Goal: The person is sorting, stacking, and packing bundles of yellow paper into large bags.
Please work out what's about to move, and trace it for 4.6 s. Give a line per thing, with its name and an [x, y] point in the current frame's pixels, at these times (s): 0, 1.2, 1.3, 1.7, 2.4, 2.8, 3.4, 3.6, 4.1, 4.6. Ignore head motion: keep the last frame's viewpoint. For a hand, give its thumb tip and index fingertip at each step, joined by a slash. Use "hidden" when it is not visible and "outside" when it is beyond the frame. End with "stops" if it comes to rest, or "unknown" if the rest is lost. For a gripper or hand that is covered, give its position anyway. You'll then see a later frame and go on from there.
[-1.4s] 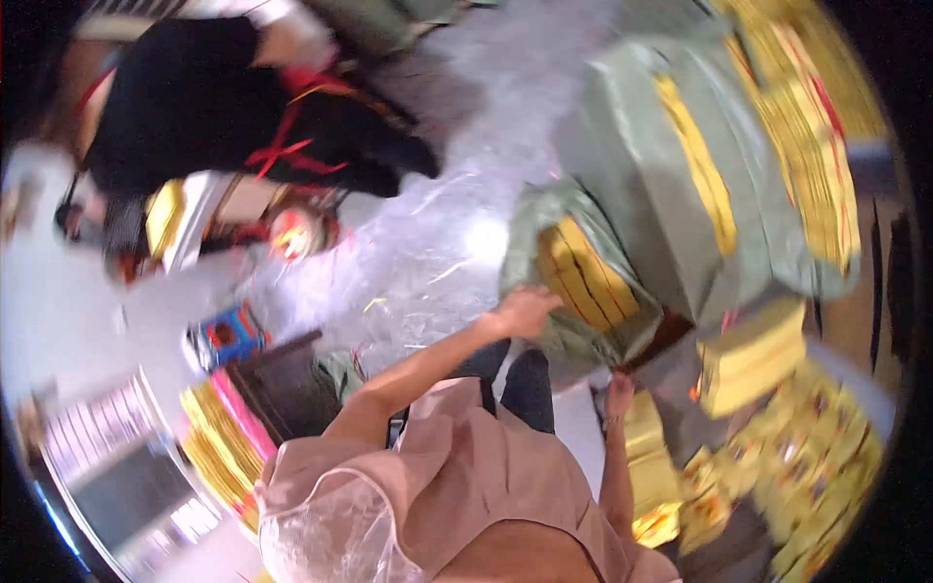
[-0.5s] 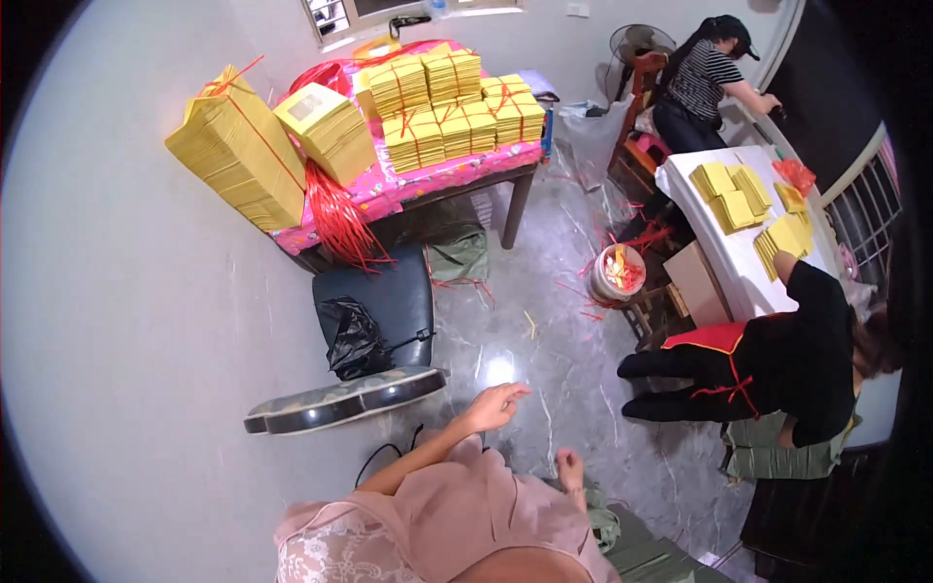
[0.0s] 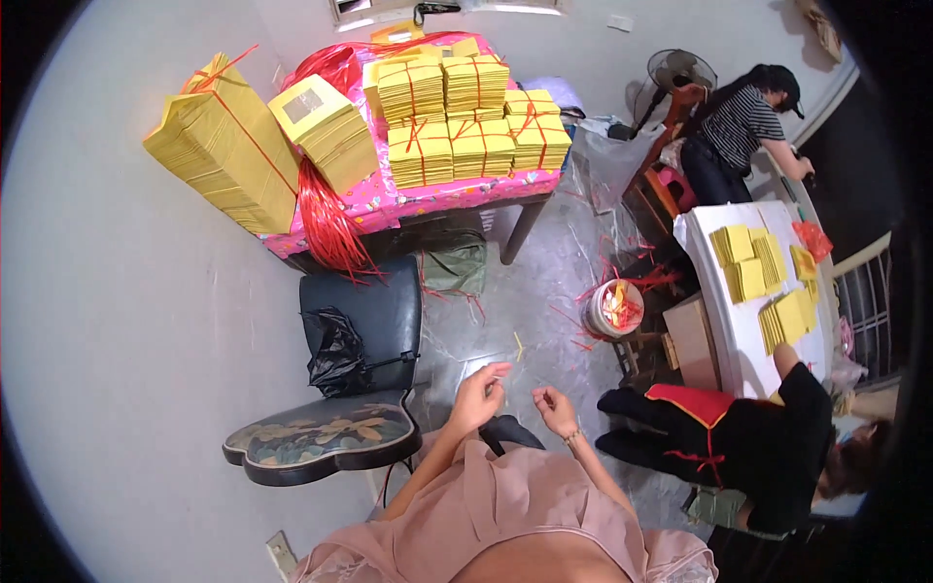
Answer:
yellow paper bundle tied with red ribbon: [475, 83] [475, 83] [472, 97] [483, 99] [441, 150] [430, 181] [421, 205] [422, 199] hidden hidden
yellow paper bundle tied with red ribbon: [410, 87] [410, 87] [410, 87] [410, 87] [410, 87] [411, 94] [408, 86] [412, 56] [423, 182] [435, 258]
left hand: [498, 384]/[508, 366] [458, 164]/[460, 155] [462, 161]/[463, 154] [469, 140]/[470, 142] [409, 160]/[426, 143] [393, 187]/[408, 164] [380, 216]/[392, 194] [380, 216]/[393, 194] [381, 212]/[395, 188] [370, 231]/[382, 203]
right hand: [537, 396]/[536, 394] [490, 102]/[471, 62] [490, 105]/[469, 65] [494, 98]/[472, 60] [456, 120]/[442, 83] [416, 72]/[422, 72] [415, 66]/[420, 66] [425, 32]/[432, 32] [430, 93]/[427, 88] [426, 152]/[432, 146]

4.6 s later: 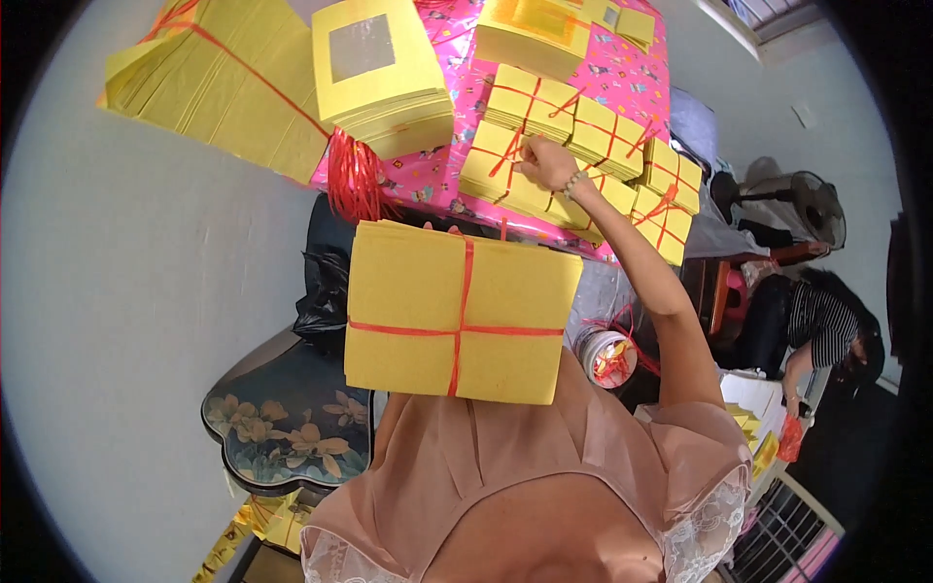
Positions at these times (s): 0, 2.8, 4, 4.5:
yellow paper bundle tied with red ribbon: hidden [433, 548] [426, 531] [409, 518]
yellow paper bundle tied with red ribbon: [459, 316] [440, 526] [414, 524] [384, 498]
yellow paper bundle tied with red ribbon: [504, 168] [377, 518] outside outside
left hand: [398, 255]/[427, 229] [445, 552]/[427, 552] [426, 535]/[409, 525] [421, 510]/[411, 498]
right hand: [516, 164]/[528, 159] [371, 516]/[366, 514] [371, 576]/[383, 560] [366, 536]/[373, 521]

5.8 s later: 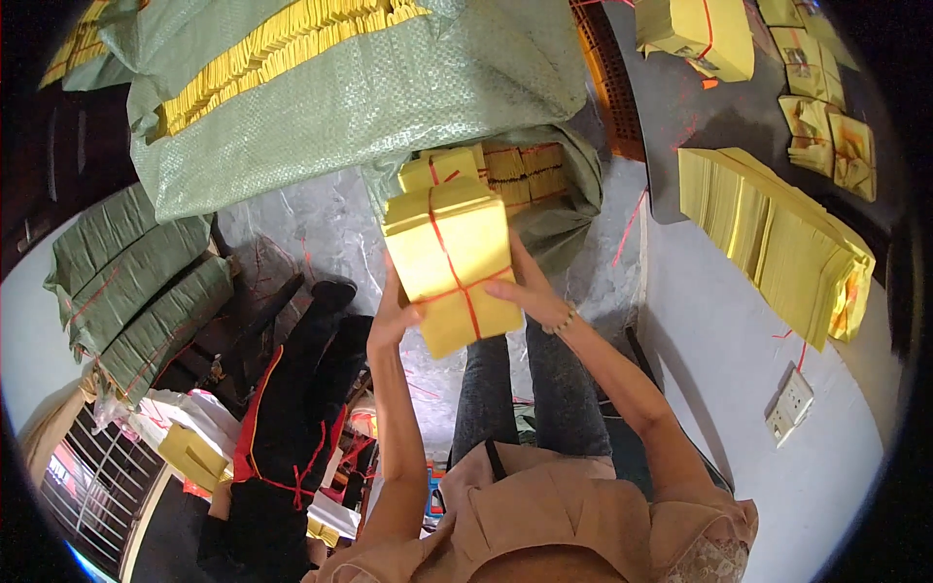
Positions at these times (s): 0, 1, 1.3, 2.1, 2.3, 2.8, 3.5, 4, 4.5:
yellow paper bundle tied with red ribbon: [442, 168] [442, 168] [442, 168] [442, 168] [442, 168] [442, 168] [461, 207] [485, 218] [500, 235]
yellow paper bundle tied with red ribbon: [452, 270] [553, 189] [551, 189] [559, 160] [554, 161] [563, 149] [573, 150] stops
open green woven sack: [510, 197] [532, 184] [555, 187] [543, 180] [544, 178] [539, 193] [547, 204] [547, 204] [536, 203]
left hand: [423, 309]/[406, 248] [566, 214]/[499, 172] [559, 205]/[500, 164] [499, 155]/[515, 161] [507, 152]/[523, 161] [521, 155]/[535, 165] [424, 230]/[429, 224] [473, 283]/[428, 234] [473, 301]/[432, 260]
right hand: [486, 288]/[495, 223] [587, 184]/[596, 164] [602, 168]/[611, 150] [590, 184]/[597, 161] [591, 178]/[598, 154] [588, 186]/[603, 179] [465, 232]/[480, 190] [500, 255]/[498, 242] [558, 221]/[552, 202]

